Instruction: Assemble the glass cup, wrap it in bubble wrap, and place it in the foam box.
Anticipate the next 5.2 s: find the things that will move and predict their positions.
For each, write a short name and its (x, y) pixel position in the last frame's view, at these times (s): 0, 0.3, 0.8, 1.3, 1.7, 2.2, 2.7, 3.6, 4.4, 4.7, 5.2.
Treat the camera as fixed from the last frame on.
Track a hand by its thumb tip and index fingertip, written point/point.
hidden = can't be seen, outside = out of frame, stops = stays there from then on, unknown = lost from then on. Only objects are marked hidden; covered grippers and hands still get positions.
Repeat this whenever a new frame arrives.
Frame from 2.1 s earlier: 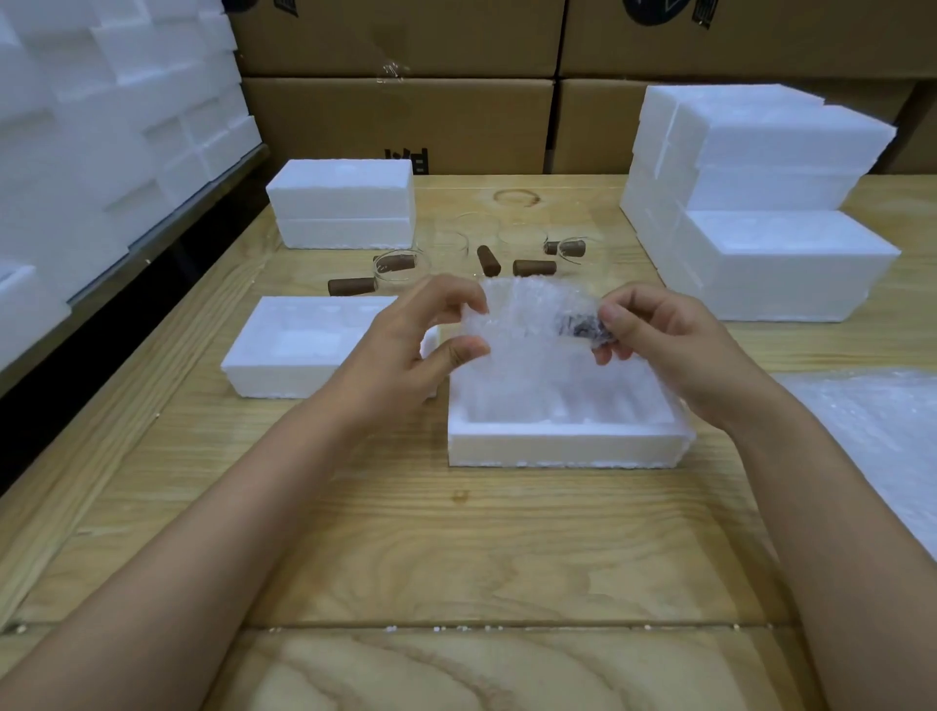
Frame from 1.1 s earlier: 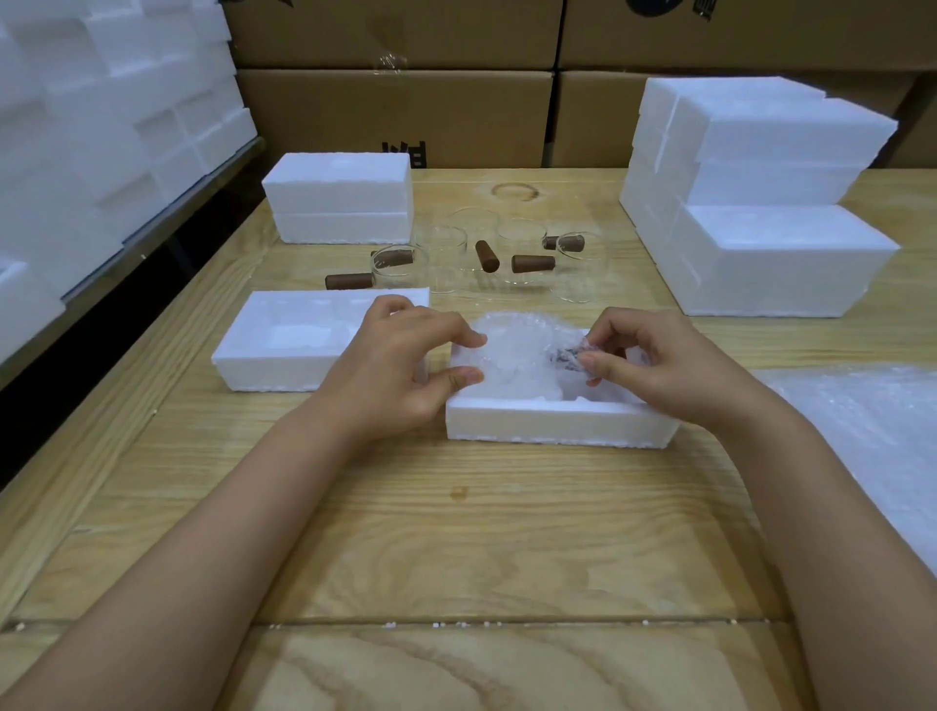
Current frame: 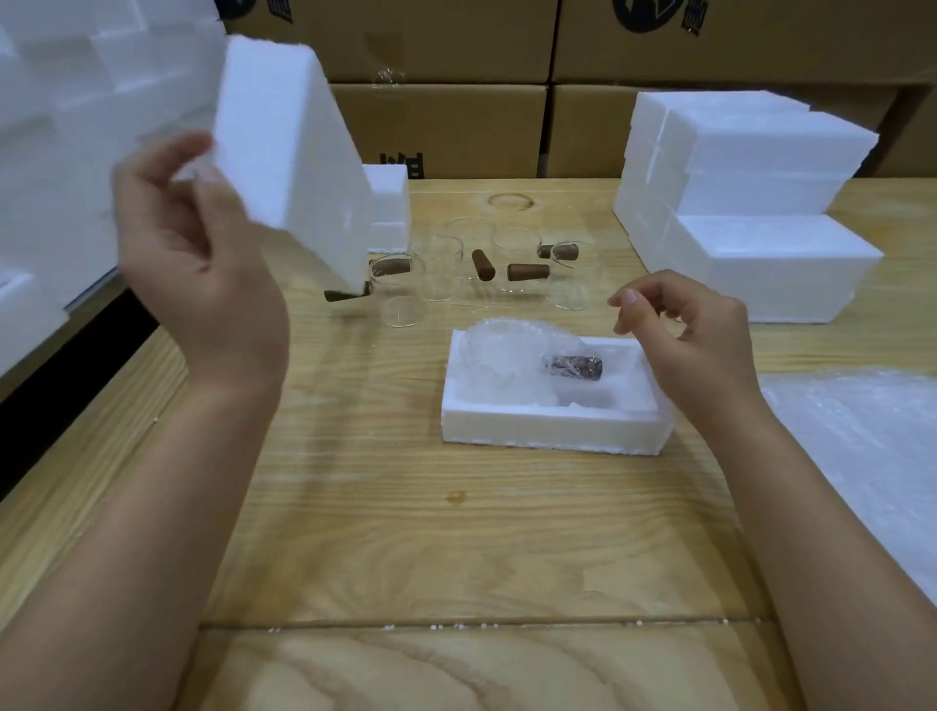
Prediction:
white foam box base: (556, 400) (556, 400) (556, 400) (556, 400) (556, 400) (556, 400) (555, 433) (499, 341) (371, 182) (334, 151) (335, 171)
white foam box lid: (293, 164) (481, 181) (564, 282) (566, 333) (564, 342) (563, 349) (562, 349) (500, 282) (372, 114) (329, 98) (329, 125)
left hand: (200, 164)/(198, 134) (365, 243)/(352, 195) (423, 282)/(441, 225) (438, 333)/(441, 272) (442, 345)/(459, 306) (455, 365)/(463, 324) (475, 433)/(464, 313) (405, 330)/(409, 273) (306, 177)/(281, 113) (275, 149)/(259, 90) (291, 181)/(258, 119)
right hand: (624, 295)/(610, 308) (661, 241)/(675, 180) (679, 274)/(653, 230) (661, 313)/(635, 292) (654, 336)/(628, 315) (650, 334)/(663, 295) (616, 455)/(643, 340) (573, 322)/(574, 254) (435, 175)/(469, 84) (385, 153)/(400, 85) (381, 186)/(396, 108)

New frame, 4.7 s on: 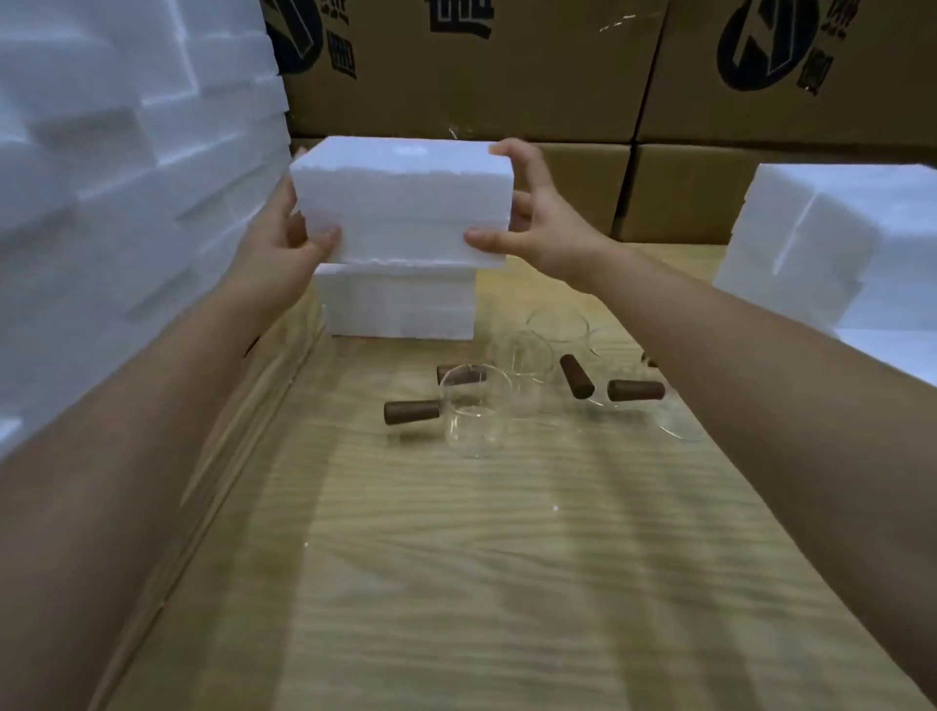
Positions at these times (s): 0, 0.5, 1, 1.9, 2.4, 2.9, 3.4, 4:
white foam box lid: (404, 179) (397, 202) stops
glass cup with wooden handle: (685, 406) (685, 406) (685, 406) (685, 393) (715, 467) (638, 445) (625, 439) (623, 453)
left hand: (333, 232)/(320, 164) (348, 262)/(315, 192) (458, 307)/(469, 296) (550, 453)/(571, 445) (614, 442)/(589, 400) (635, 467)/(616, 415) (652, 471)/(581, 415) (690, 515)/(621, 422)
right hand: (466, 242)/(488, 161) (452, 271)/(473, 180) (692, 247)/(683, 241) (659, 393)/(737, 370) (706, 497)/(711, 413) (680, 447)/(665, 410) (705, 436)/(705, 462) (708, 424)/(705, 453)

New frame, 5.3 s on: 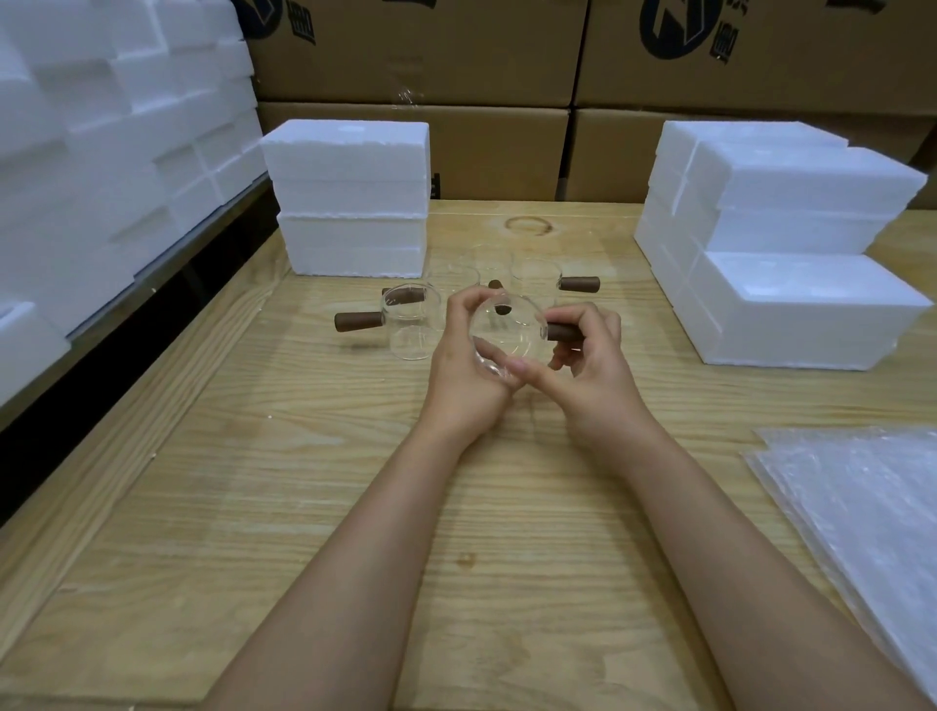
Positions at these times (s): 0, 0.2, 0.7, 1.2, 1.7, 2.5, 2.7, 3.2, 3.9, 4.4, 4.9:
glass cup with wooden handle: (508, 334) (504, 335) (527, 354) (530, 348) (515, 321) (539, 346) (542, 350) (545, 349) (526, 336) (549, 354) (545, 346)
left hand: (536, 362)/(504, 299) (542, 365)/(501, 299) (547, 381)/(534, 308) (529, 378)/(523, 307) (554, 362)/(502, 283) (566, 375)/(539, 295) (561, 381)/(543, 301) (554, 386)/(538, 306) (559, 364)/(526, 293) (558, 388)/(540, 310) (548, 384)/(538, 304)
right hand: (504, 362)/(536, 316) (524, 339)/(535, 320) (543, 304)/(562, 343) (493, 344)/(561, 321) (574, 312)/(580, 306) (603, 289)/(592, 318) (558, 301)/(570, 318) (495, 349)/(557, 316) (546, 321)/(540, 308) (534, 311)/(560, 324) (498, 339)/(554, 319)

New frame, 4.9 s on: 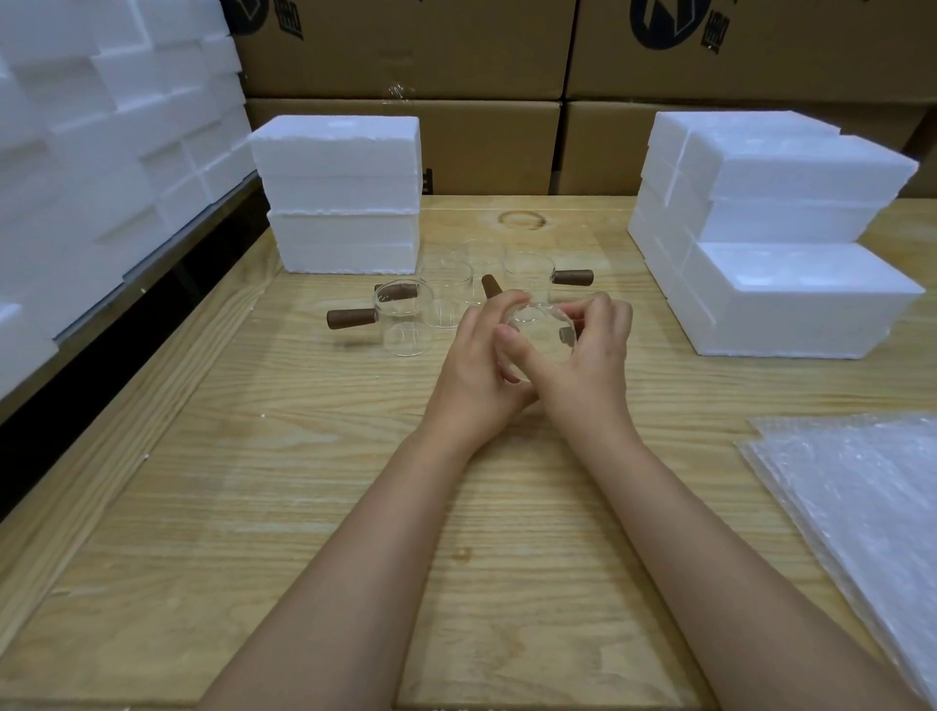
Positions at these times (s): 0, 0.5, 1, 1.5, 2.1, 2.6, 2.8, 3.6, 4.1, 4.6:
glass cup with wooden handle: (539, 340) (527, 336) (532, 334) (526, 336) (526, 330) (509, 322) (502, 317) (521, 304) (520, 307) (543, 296)
left hand: (543, 378)/(531, 297) (558, 373)/(527, 293) (539, 371)/(526, 296) (559, 371)/(528, 296) (576, 392)/(509, 260) (487, 296)/(526, 316) (473, 292)/(517, 307) (488, 301)/(528, 304) (494, 306)/(513, 299) (512, 312)/(526, 290)
right hand: (490, 333)/(547, 312) (560, 299)/(546, 316) (473, 352)/(550, 312) (570, 294)/(548, 323) (617, 288)/(602, 308) (565, 302)/(571, 296) (497, 319)/(580, 290) (523, 319)/(538, 322) (496, 324)/(558, 309) (558, 306)/(560, 310)

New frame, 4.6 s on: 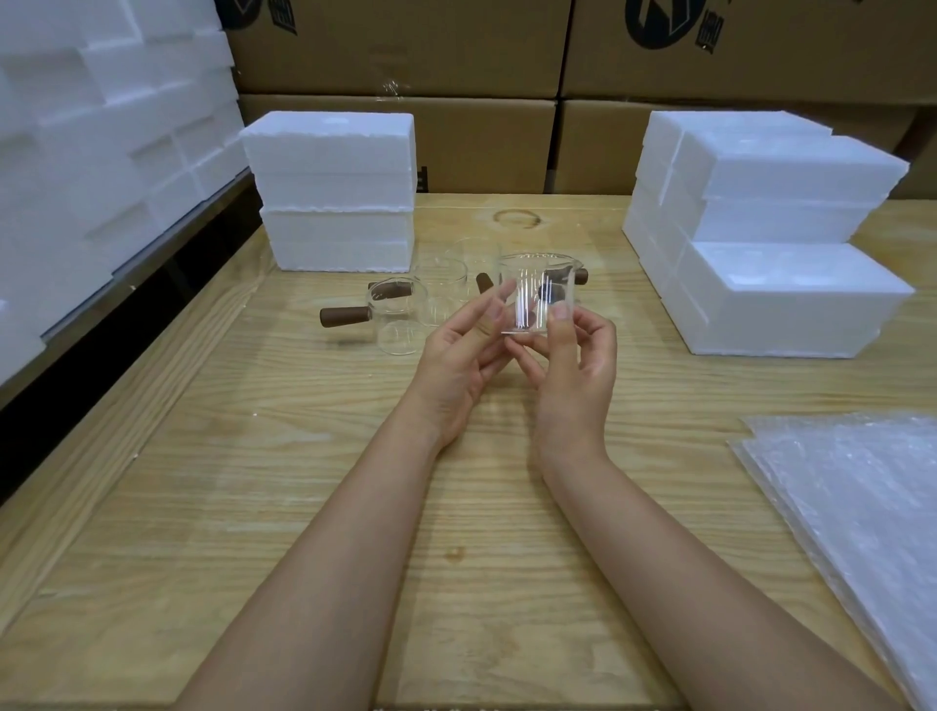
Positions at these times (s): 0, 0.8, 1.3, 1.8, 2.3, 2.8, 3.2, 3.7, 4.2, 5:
glass cup with wooden handle: (537, 295) (540, 287) (537, 295) (548, 285) (540, 290) (545, 294) (535, 299) (513, 294) (505, 299) (513, 325)
left hand: (506, 311)/(520, 289) (526, 307)/(533, 299) (520, 323)/(515, 298) (503, 309)/(513, 294) (513, 317)/(520, 294) (507, 311)/(513, 293) (501, 305)/(533, 303) (499, 306)/(501, 293) (493, 289)/(493, 291) (523, 317)/(529, 315)
right hand: (552, 304)/(554, 309) (556, 296)/(548, 297) (542, 297)/(574, 287) (576, 293)/(551, 310) (575, 293)/(576, 283) (556, 296)/(569, 295) (569, 295)/(534, 301) (521, 307)/(544, 276) (534, 308)/(516, 305) (567, 291)/(572, 322)

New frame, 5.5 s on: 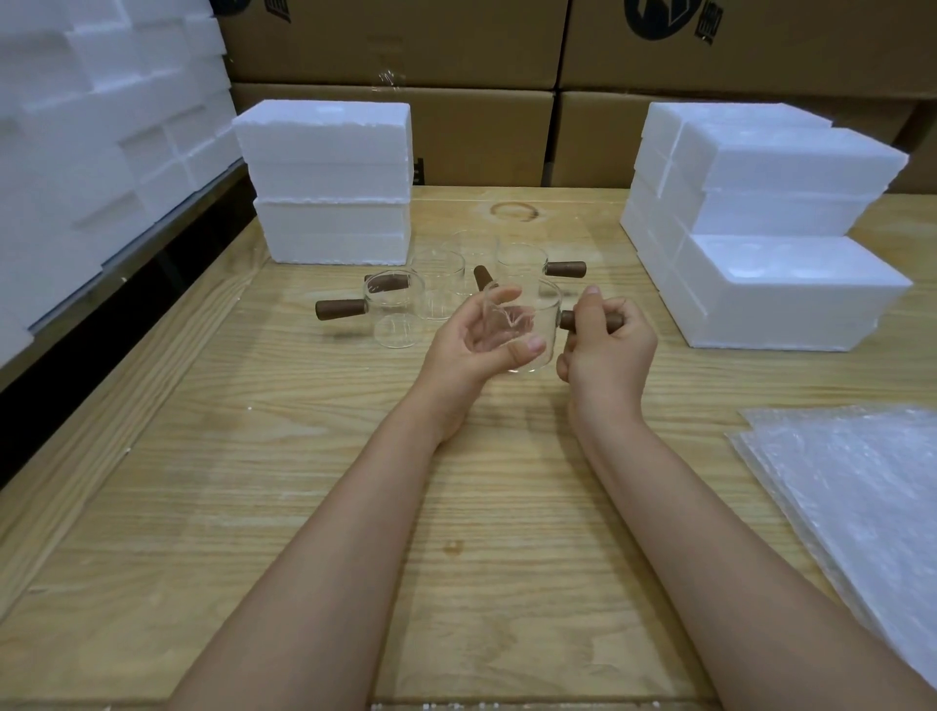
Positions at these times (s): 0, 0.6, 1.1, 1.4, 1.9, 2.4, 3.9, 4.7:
glass cup with wooden handle: (520, 328) (500, 327) (497, 324) (494, 318) (491, 313) (516, 325) (503, 310) (509, 311)
left hand: (538, 350)/(525, 297) (491, 285)/(511, 323) (478, 283)/(503, 306) (477, 280)/(497, 297) (460, 279)/(499, 304) (542, 356)/(522, 291) (478, 301)/(524, 298) (517, 320)/(497, 279)
right hand: (590, 284)/(582, 316) (506, 309)/(522, 309) (503, 312)/(500, 309) (532, 288)/(497, 298) (496, 316)/(503, 284) (578, 286)/(571, 301) (515, 308)/(519, 260) (551, 288)/(552, 285)

